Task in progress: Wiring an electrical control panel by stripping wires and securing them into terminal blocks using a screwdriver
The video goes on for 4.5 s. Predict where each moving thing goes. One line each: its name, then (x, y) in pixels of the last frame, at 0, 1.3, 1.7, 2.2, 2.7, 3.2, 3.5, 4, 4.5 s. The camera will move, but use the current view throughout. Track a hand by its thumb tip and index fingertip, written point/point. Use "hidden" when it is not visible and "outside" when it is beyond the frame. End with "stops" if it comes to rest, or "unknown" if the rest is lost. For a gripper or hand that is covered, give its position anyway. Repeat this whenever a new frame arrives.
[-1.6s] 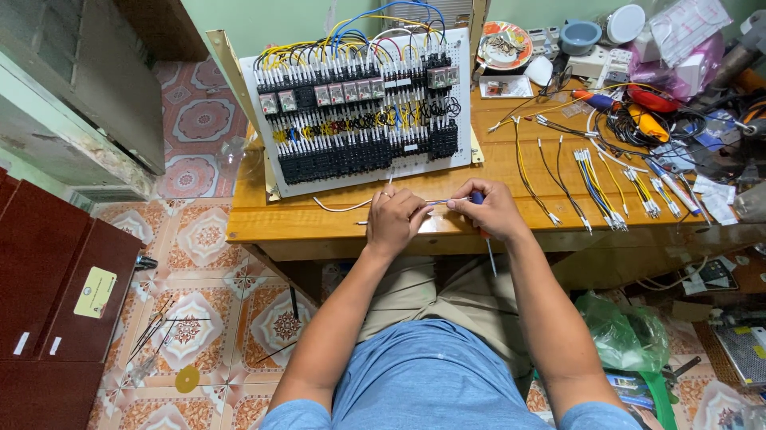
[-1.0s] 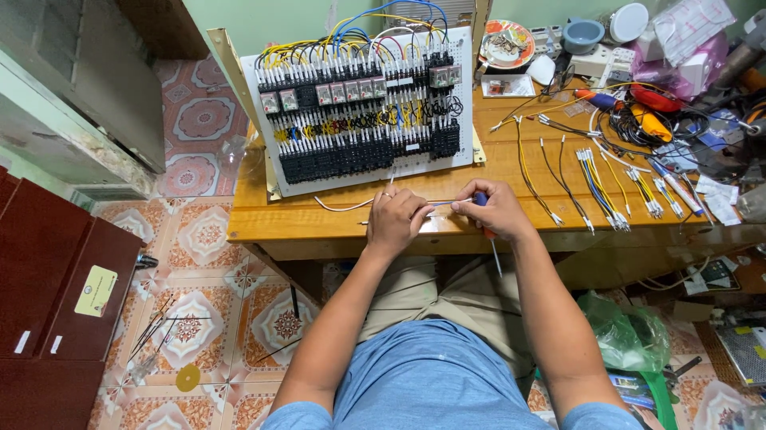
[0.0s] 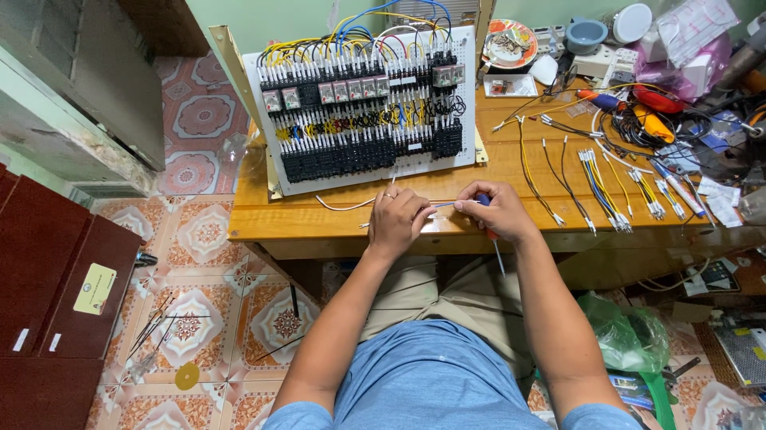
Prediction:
blue wire with white ferrules: (440, 203) (500, 229) (574, 183) (636, 165) (642, 169) (609, 187) (610, 187) (618, 169) (571, 179)
blue and orange screwdriver: (491, 232) (583, 256) (647, 278) (671, 264) (665, 255) (655, 265) (664, 248) (667, 213) hidden
left hand: (435, 208)/(428, 208) (444, 216)/(442, 191) (445, 214)/(439, 194) (446, 213)/(436, 207) stops
right hand: (455, 209)/(456, 202) (545, 252)/(542, 248) (623, 230)/(627, 230) (666, 205)/(671, 207) (665, 199)/(670, 201) (639, 224)/(648, 217) (642, 223)/(648, 217) (640, 189)/(647, 185) (599, 219)/(605, 213)

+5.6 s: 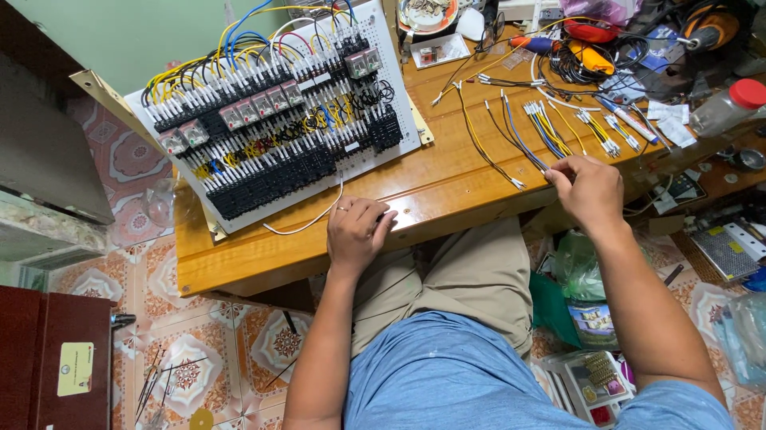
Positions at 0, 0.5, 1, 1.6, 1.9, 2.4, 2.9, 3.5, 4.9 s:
blue and orange screwdriver: hidden hidden hidden hidden hidden hidden (592, 210) (579, 203) hidden
right hand: (551, 175)/(556, 170) (550, 175)/(553, 171) (546, 176)/(551, 168) (545, 179)/(550, 176) (546, 179)/(551, 179) (552, 180)/(554, 176) (568, 195)/(569, 177) (555, 187)/(553, 174) (512, 144)/(521, 138)

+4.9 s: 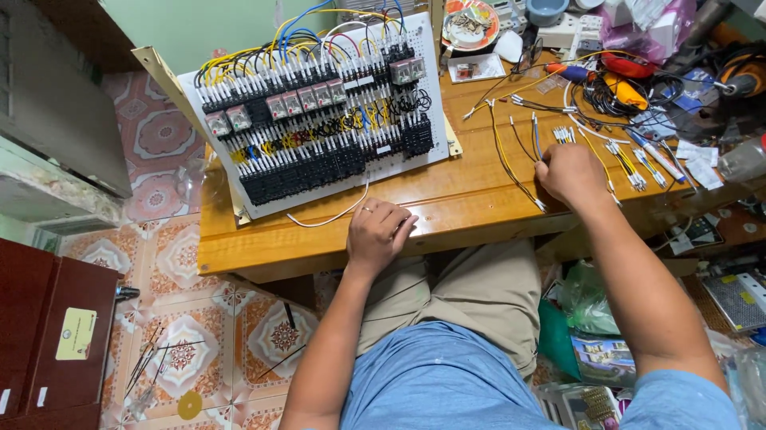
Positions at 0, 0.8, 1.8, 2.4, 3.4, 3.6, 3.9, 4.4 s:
white wire with ferrules: (339, 216) (339, 216) (339, 216) (339, 216) (316, 225) (352, 217) (352, 238) (429, 252)
blue and orange screwdriver: hidden hidden hidden hidden (468, 239) (455, 247) (455, 249) (470, 248)
left hand: (414, 216)/(409, 218) (415, 216)/(409, 218) (414, 218)/(409, 218) (413, 216)/(407, 216) (383, 213)/(376, 213) (412, 235)/(408, 232) (419, 239)/(416, 235) (434, 250)/(431, 247)
right hand: (537, 167)/(547, 162) (523, 152)/(539, 154) (533, 160)/(541, 158) (537, 160)/(542, 147) (447, 216)/(438, 201) (419, 235)/(413, 210) (427, 246)/(424, 242) (442, 250)/(443, 237)

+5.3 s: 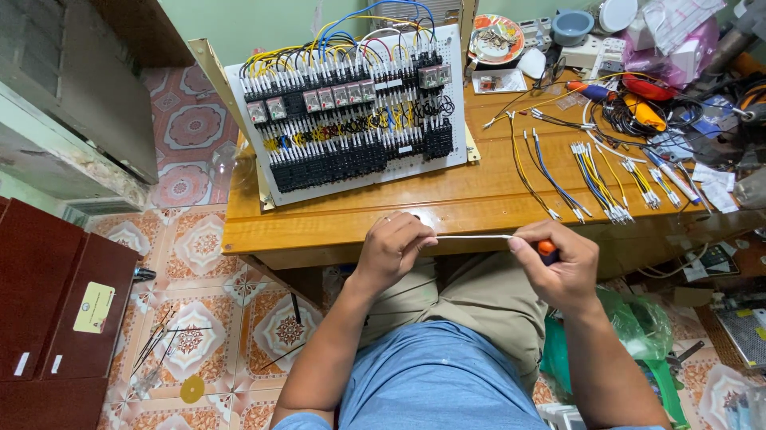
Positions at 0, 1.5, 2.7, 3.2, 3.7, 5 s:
white wire with ferrules: (467, 236) (472, 241) (487, 250) (485, 257) (481, 259) (536, 198)
blue and orange screwdriver: (547, 250) (567, 274) (576, 271) (563, 269) (556, 271) (621, 266)
left hand: (436, 238)/(433, 237) (424, 223)/(419, 227) (449, 247)/(437, 249) (457, 257)/(449, 256) (456, 260)/(449, 257) (396, 218)/(385, 195)
right hand: (511, 238)/(512, 244) (527, 260)/(528, 268) (539, 260)/(545, 269) (526, 259)/(528, 266) (519, 262)/(520, 269) (587, 256)/(586, 260)

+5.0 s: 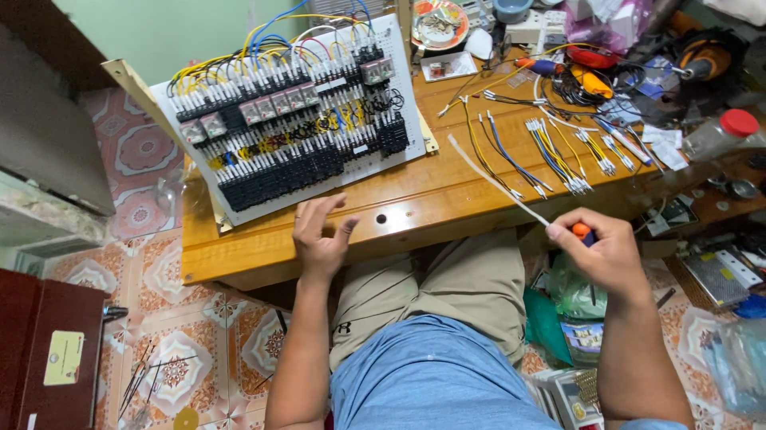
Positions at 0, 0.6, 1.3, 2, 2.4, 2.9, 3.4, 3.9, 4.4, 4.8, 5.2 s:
white wire with ferrules: (493, 183) (529, 148) (511, 152) (497, 155) (497, 155) (497, 155) (497, 155) hidden hidden hidden hidden
blue and orange screwdriver: (584, 236) (582, 194) (573, 191) (593, 223) (613, 232) (618, 241) (604, 227) (451, 108) (421, 80) (414, 79) (402, 81)
left hand: (359, 221)/(345, 199) (363, 209)/(352, 206) (366, 211)/(355, 211) (360, 211)/(351, 212) (373, 185)/(366, 176) (395, 110)/(384, 109) (402, 106)/(392, 111) (401, 109)/(397, 110) (401, 106)/(396, 106) (402, 108)/(395, 107) (403, 108)/(394, 112)
right hand: (551, 231)/(551, 235) (560, 188)/(562, 188) (551, 191)/(557, 192) (579, 233)/(568, 207) (588, 241)/(585, 215) (588, 249)/(588, 224) (573, 238)/(572, 209) (444, 114)/(461, 121) (419, 77)/(432, 88) (410, 80)/(417, 81) (398, 84)/(405, 79)

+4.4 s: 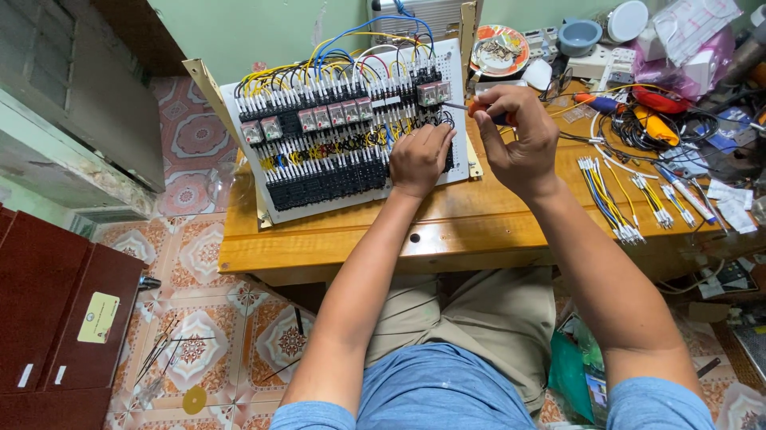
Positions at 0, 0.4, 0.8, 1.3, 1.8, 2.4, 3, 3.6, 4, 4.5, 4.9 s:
blue and orange screwdriver: (481, 110) (474, 108) (462, 108) (458, 105) (460, 102) (455, 103) (467, 99) stops
right hand: (480, 107)/(492, 119) (470, 109)/(478, 111) (458, 111)/(465, 107) (463, 114)/(457, 103) (458, 95)/(483, 99) (457, 100)/(458, 93) (471, 102)/(474, 85) (456, 98)/(476, 87) (470, 107)/(469, 81) (457, 103)/(470, 79) (464, 97)/(469, 79)

